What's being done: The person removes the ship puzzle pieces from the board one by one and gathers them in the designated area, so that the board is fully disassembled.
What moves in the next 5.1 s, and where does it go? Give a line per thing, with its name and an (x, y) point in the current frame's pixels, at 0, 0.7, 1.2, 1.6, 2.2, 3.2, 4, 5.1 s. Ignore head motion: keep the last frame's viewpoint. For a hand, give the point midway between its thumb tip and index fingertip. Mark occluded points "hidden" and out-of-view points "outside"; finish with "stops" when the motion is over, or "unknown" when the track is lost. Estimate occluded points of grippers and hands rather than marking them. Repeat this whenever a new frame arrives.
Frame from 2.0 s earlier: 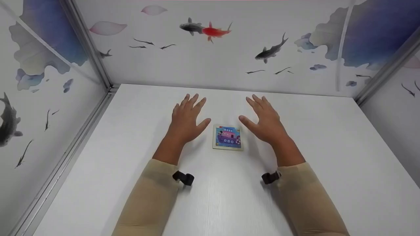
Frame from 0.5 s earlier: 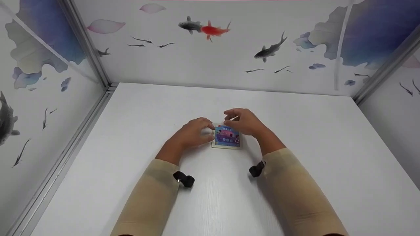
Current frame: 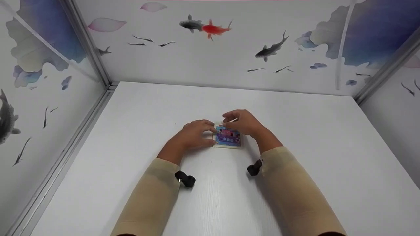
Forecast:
light blue puzzle piece with red and black marks: (220, 128) (221, 128) (220, 129) (221, 129) (219, 128) (229, 123) (253, 121) (254, 126)
right hand: (226, 122) (225, 127) (224, 129) (224, 130) (224, 128) (234, 122) (257, 121) (259, 124)

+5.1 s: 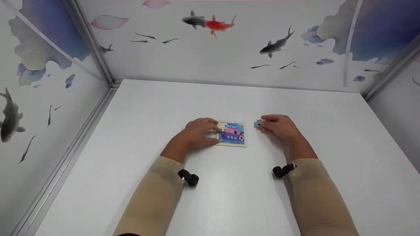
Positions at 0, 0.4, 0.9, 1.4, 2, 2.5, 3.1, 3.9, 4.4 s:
right hand: (263, 122) (265, 121) (266, 121) (260, 119) (240, 118) (232, 118) (231, 128) stops

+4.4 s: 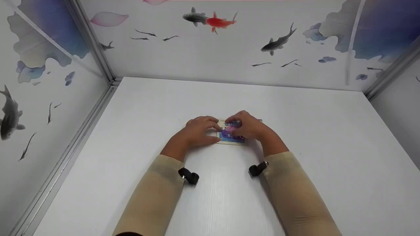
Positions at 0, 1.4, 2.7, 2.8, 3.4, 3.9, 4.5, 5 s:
blue puzzle piece with ship cabin windows: (234, 123) (233, 120) (281, 116) (281, 117) (278, 122) (279, 122) (278, 123) hidden
right hand: (231, 128) (238, 119) (287, 114) (287, 115) (285, 119) (287, 119) (288, 118) (274, 115)

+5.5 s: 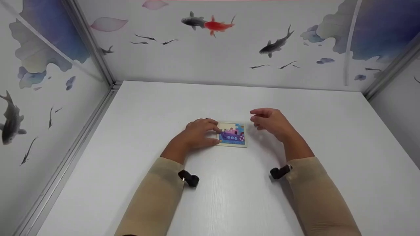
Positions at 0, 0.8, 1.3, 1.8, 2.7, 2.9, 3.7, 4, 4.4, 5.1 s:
sky blue corner puzzle piece: (240, 127) (240, 127) (241, 128) (241, 129) (241, 127) (240, 127) (266, 116) (284, 117) (299, 122) (298, 127)
right hand: (253, 117) (242, 129) (241, 133) (240, 134) (245, 127) (244, 128) (270, 112) (288, 113) (303, 118) (304, 122)

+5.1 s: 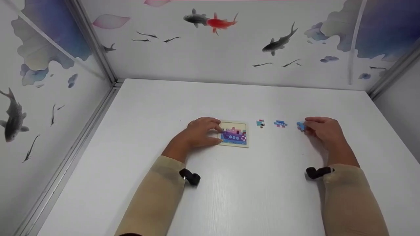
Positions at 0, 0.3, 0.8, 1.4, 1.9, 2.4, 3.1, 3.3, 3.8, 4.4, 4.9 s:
right hand: (306, 121) (309, 119) (311, 119) (310, 116) (289, 112) (260, 117) (237, 119) (233, 125) (233, 131) stops

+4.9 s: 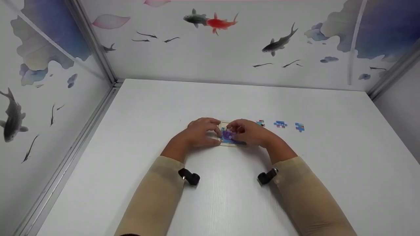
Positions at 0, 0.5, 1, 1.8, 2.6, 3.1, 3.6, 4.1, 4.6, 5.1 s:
purple and pink ship bow puzzle piece: (226, 132) (226, 132) (229, 128) (258, 134) (264, 137) (264, 138) (263, 140) (263, 140) (263, 140) hidden
right hand: (233, 133) (233, 131) (237, 127) (264, 133) (272, 136) (271, 136) (268, 135) (255, 133) (240, 127) (238, 129)

